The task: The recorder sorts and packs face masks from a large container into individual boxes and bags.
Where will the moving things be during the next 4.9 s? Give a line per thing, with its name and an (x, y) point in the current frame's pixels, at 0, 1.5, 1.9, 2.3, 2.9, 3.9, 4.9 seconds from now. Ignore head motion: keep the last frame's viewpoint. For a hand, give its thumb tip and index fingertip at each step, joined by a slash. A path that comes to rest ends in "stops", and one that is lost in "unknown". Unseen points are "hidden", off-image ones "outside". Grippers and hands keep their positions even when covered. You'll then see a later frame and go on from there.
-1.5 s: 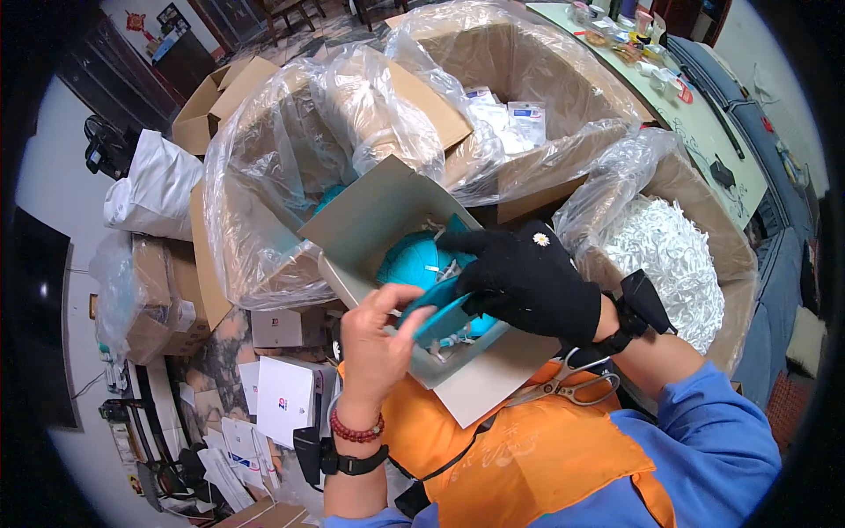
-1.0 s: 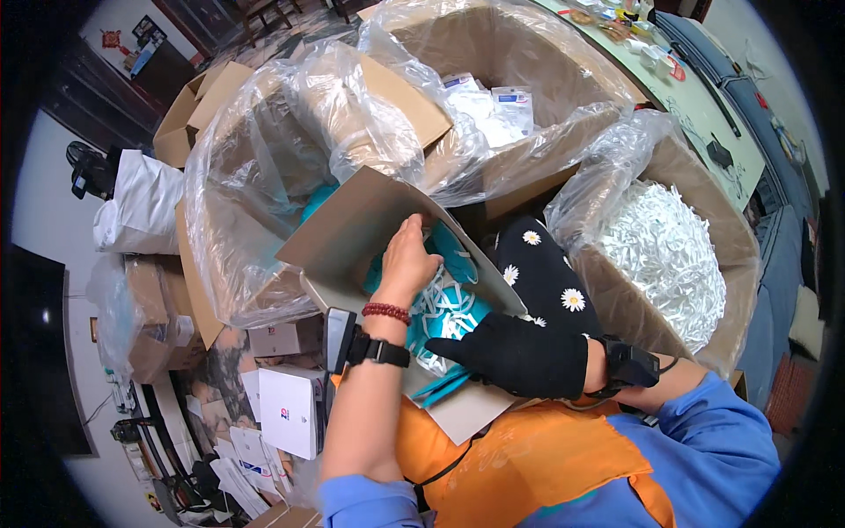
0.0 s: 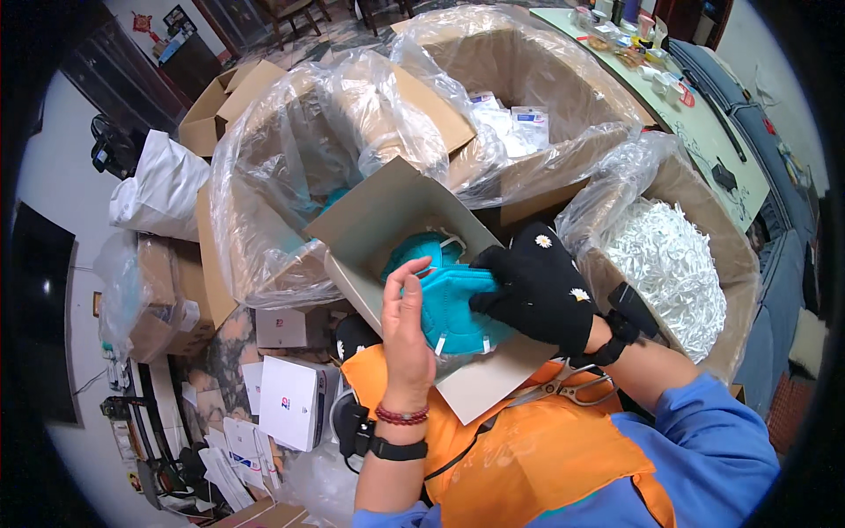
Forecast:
stack of teal face masks: (458, 308) (535, 319) (496, 340) (543, 340) (593, 459) (536, 321) (537, 322)
left hand: (399, 276)/(429, 268) (452, 327)/(461, 319) (445, 330)/(440, 325) (497, 378)/(503, 381) (482, 483)/(467, 480) (488, 395)/(484, 417) (491, 378)/(504, 390)
right hand: (482, 303)/(486, 273) (536, 322)/(501, 293) (484, 345)/(469, 317) (532, 337)/(513, 312) (566, 490)/(549, 467) (519, 322)/(495, 316) (508, 318)/(494, 323)

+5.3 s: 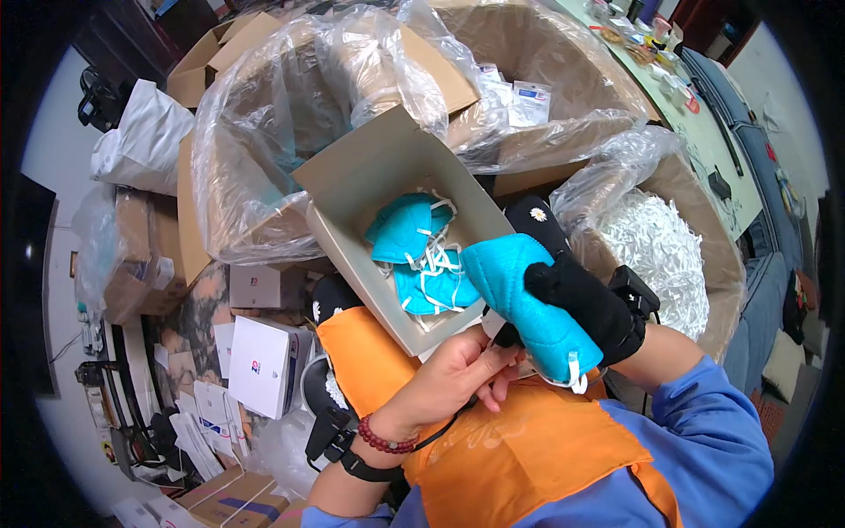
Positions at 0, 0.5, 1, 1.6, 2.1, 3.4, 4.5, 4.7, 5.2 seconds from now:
stack of teal face masks: (531, 304) (525, 291) (596, 386) (615, 202) (572, 244) (540, 257) (623, 213) (616, 207) (521, 213)
left hand: (510, 349)/(521, 361) (507, 347)/(513, 374) (480, 439)/(476, 438) (373, 377)/(388, 392) (461, 311)/(475, 324) (507, 313)/(493, 309) (328, 410)/(335, 420) (332, 409)/(339, 415) (317, 359)/(313, 346)
right hand: (513, 283)/(494, 293) (508, 280)/(490, 271) (552, 366)/(523, 341) (668, 197)/(623, 168) (581, 223)/(535, 214) (524, 253)/(510, 220) (641, 228)/(622, 182) (647, 224)/(656, 185) (499, 265)/(507, 194)

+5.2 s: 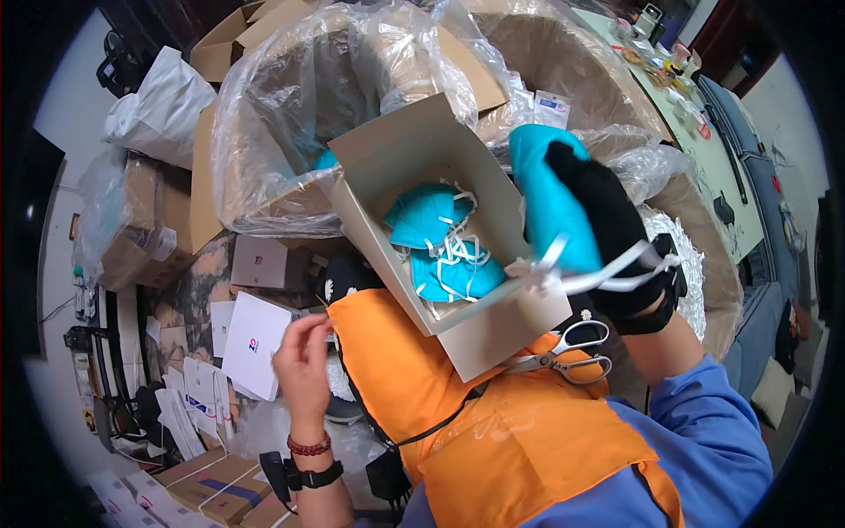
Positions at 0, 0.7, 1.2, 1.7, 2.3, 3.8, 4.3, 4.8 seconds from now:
stack of teal face masks: (554, 198) (609, 151) (586, 159) (554, 313) (553, 347) (506, 245) (495, 331) (481, 315)
left hand: (328, 335)/(325, 321) (495, 324)/(505, 331) (515, 342)/(527, 333) (469, 311)/(475, 313) (516, 396)/(519, 379) (320, 336)/(337, 350) (492, 311)/(484, 291) (475, 301)/(460, 298)
right hand: (530, 245)/(543, 180) (611, 145)/(596, 135) (590, 135)/(572, 121) (539, 284)/(521, 268) (522, 374)/(503, 352) (523, 220)/(514, 243) (529, 253)/(521, 198) (505, 287)/(483, 245)

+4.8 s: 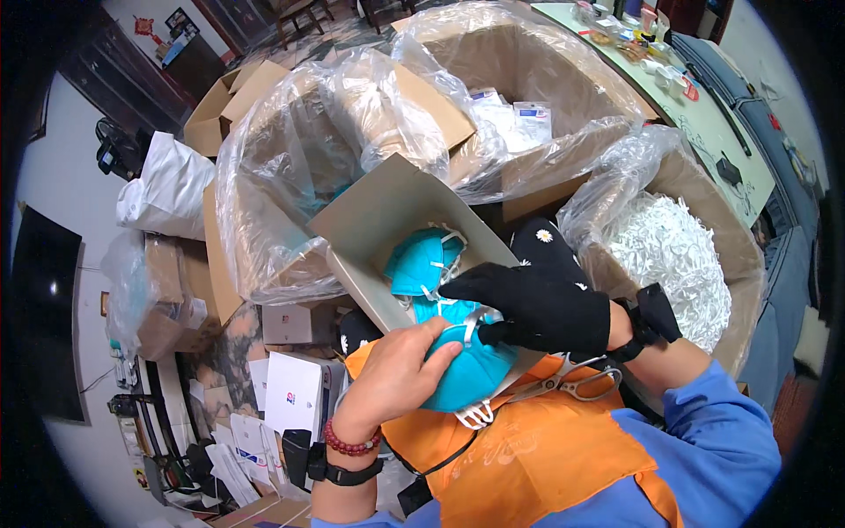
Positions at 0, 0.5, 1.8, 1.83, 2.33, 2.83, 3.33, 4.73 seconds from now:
stack of teal face masks: (465, 359) (455, 360) (432, 352) (434, 353) (417, 323) (378, 319) (385, 316) (351, 345)
bunch of white elastic straps: hidden hidden (439, 294) (436, 293) (470, 373) (459, 302) (427, 233) hidden
left hand: (458, 346)/(446, 344) (442, 305)/(430, 322) (389, 281)/(386, 296) (399, 281)/(393, 298) (389, 254)/(389, 274) (328, 248)/(354, 281) (338, 252)/(364, 273) (310, 248)/(363, 298)
right hand: (484, 330)/(455, 296) (500, 336)/(494, 330) (444, 329)/(430, 287) (437, 331)/(420, 289) (475, 385)/(462, 378) (435, 352)/(426, 282) (455, 303)/(432, 275) (680, 219)/(684, 191)

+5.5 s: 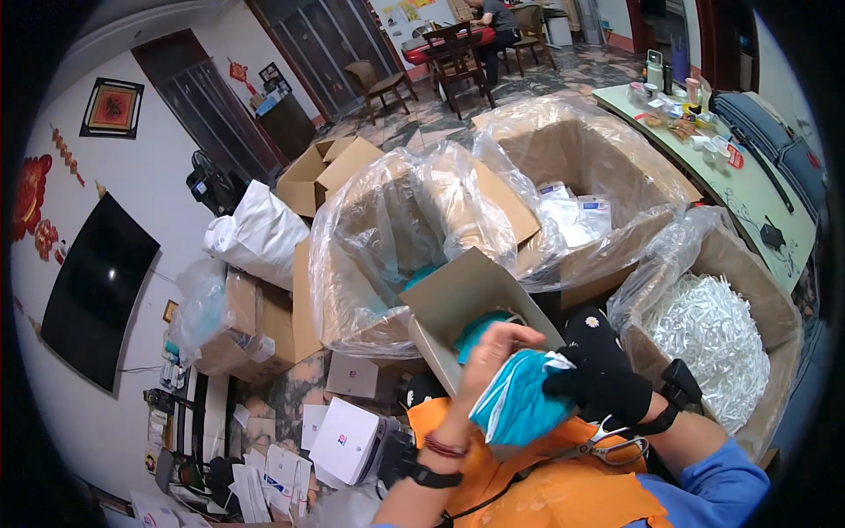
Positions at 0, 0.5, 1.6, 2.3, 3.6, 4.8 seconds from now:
stack of teal face masks: (522, 396) (506, 386) (483, 374) (487, 368) (449, 373) (359, 272)
bunch of white elastic straps: (557, 360) (525, 356) (504, 337) (496, 354) (487, 324) (713, 255)
left hand: (497, 328)/(530, 341) (503, 327)/(488, 347) (465, 311)/(464, 328) (468, 314)/(460, 334) (429, 309)/(427, 340) (331, 270)/(350, 267)
right hand: (546, 384)/(554, 371) (528, 367)/(541, 354) (519, 378)/(523, 371) (496, 366)/(490, 330) (478, 357)/(483, 323) (720, 266)/(730, 249)

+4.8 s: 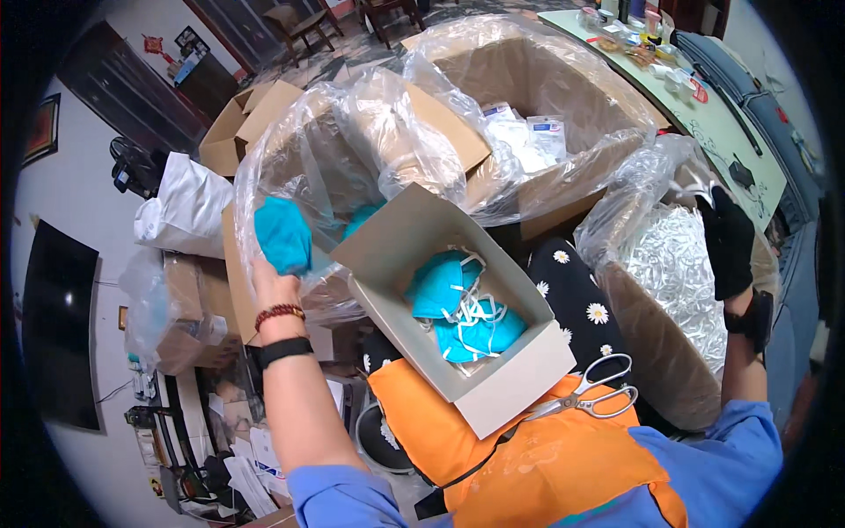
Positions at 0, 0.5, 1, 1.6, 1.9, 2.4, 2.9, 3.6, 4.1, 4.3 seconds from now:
stack of teal face masks: (459, 306) (459, 306) (486, 289) (459, 301) (429, 322) (405, 307) (411, 320) (435, 360) (446, 326) (448, 326)
left hand: (251, 241)/(273, 231) (438, 280)/(422, 262) (459, 298)/(442, 273) (454, 319)/(443, 297) (453, 317)/(444, 296) (416, 305)/(431, 289) (429, 311)/(438, 291) (461, 327)/(466, 305) (436, 319)/(448, 304) (424, 313)/(452, 304)
right hand: (704, 202)/(715, 185) (711, 246)/(718, 229) (678, 242)/(685, 237) (504, 330)/(492, 309) (485, 313)/(472, 298) (495, 303)/(482, 276) (496, 305)/(484, 278) (481, 336)/(457, 323) (509, 317)/(510, 301) (508, 324)/(504, 305)

